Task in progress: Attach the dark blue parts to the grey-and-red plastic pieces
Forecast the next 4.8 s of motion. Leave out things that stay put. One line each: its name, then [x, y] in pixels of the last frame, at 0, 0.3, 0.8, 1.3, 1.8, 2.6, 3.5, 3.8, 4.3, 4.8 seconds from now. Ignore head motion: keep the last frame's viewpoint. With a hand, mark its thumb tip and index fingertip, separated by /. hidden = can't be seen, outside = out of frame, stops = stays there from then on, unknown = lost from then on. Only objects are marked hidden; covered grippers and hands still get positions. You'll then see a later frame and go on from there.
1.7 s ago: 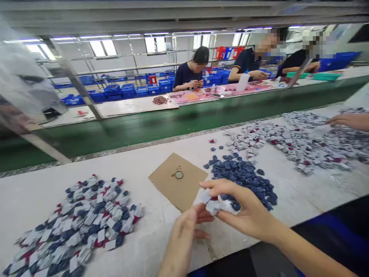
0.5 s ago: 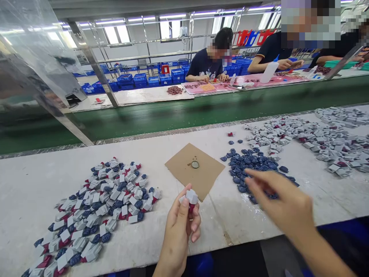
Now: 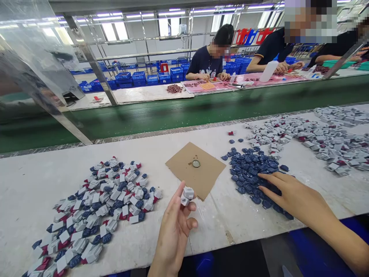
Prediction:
grey-and-red plastic piece: [187, 196] [183, 200] [179, 203] [170, 198] [171, 196] [178, 203] [198, 206] [203, 215] [203, 211] [195, 220]
dark blue part: hidden hidden hidden [194, 162] [189, 171] [186, 190] [209, 204] [212, 216] [214, 213] [194, 232]
left hand: [180, 195]/[181, 183] [183, 202]/[177, 196] [179, 202]/[175, 198] [172, 198]/[172, 195] [177, 196]/[173, 194] [186, 202]/[180, 198] [201, 209]/[199, 205] [204, 216]/[203, 209] [211, 215]/[205, 205] [174, 199]/[207, 226]
right hand: [261, 184]/[257, 177] [263, 183]/[259, 183] [210, 178]/[204, 176] [198, 162]/[195, 163] [191, 171]/[187, 167] [189, 191]/[188, 189] [185, 162]/[177, 185] [188, 171]/[188, 202] [197, 174]/[189, 199] [229, 189]/[213, 199]

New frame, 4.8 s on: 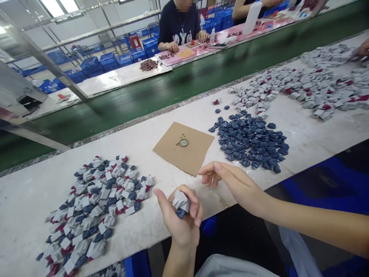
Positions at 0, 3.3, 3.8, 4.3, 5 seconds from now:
grey-and-red plastic piece: hidden hidden [295, 115] [254, 138] [166, 178]
right hand: [211, 163]/[198, 176] [307, 103]/[323, 99] [285, 117]/[286, 110] [250, 142]/[257, 122] [233, 145]/[230, 135]

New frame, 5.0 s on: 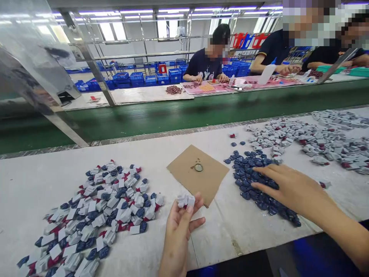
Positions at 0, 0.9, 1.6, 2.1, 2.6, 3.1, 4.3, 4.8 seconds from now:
grey-and-red plastic piece: [186, 202] [182, 205] [180, 205] [182, 210] [186, 213] [186, 209] hidden hidden
dark blue part: hidden [216, 182] [197, 166] [194, 191] [191, 196] [189, 197] hidden hidden
left hand: [192, 202]/[192, 199] [188, 206]/[188, 204] [187, 205]/[186, 203] [192, 209]/[184, 203] [195, 212]/[188, 206] [194, 209]/[191, 205] unknown
right hand: [254, 183]/[250, 171] [219, 184]/[212, 184] [201, 166]/[194, 166] [195, 191]/[191, 186] [197, 198]/[188, 194] [193, 201]/[186, 204] [204, 169]/[196, 184] [317, 176]/[318, 178]

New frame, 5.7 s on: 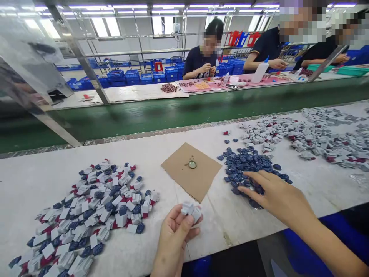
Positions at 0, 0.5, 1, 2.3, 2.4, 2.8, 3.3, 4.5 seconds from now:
grey-and-red plastic piece: [191, 212] [173, 205] [171, 205] [170, 204] [170, 206] [171, 207] [171, 209] hidden
dark blue part: hidden [240, 181] [206, 179] [190, 161] [188, 170] [182, 193] [180, 201] hidden
left hand: [195, 212]/[191, 207] [178, 206]/[175, 202] [175, 205]/[175, 203] [175, 205]/[175, 202] [178, 207]/[175, 204] [179, 210]/[176, 206] [180, 210]/[176, 208] [87, 237]/[72, 225]
right hand: [241, 188]/[240, 176] [240, 182]/[238, 180] [204, 184]/[200, 182] [192, 162]/[188, 160] [187, 169]/[186, 166] [183, 195]/[182, 192] [184, 203]/[178, 202] unknown

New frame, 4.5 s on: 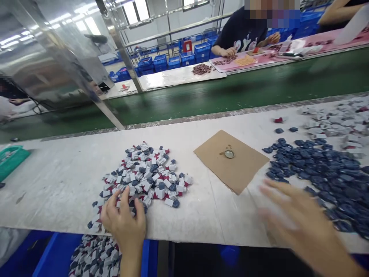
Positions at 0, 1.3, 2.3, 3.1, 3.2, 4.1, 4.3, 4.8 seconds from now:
pile of assembled grey, red and blue pieces: [141, 181] [114, 190] [105, 181] [112, 195] [113, 195] [111, 220] outside outside
left hand: [137, 199]/[127, 187] [138, 216]/[115, 201] outside [110, 181]/[114, 172] [110, 181]/[113, 173] [103, 199]/[106, 197] [66, 254]/[79, 238] outside/[106, 257]

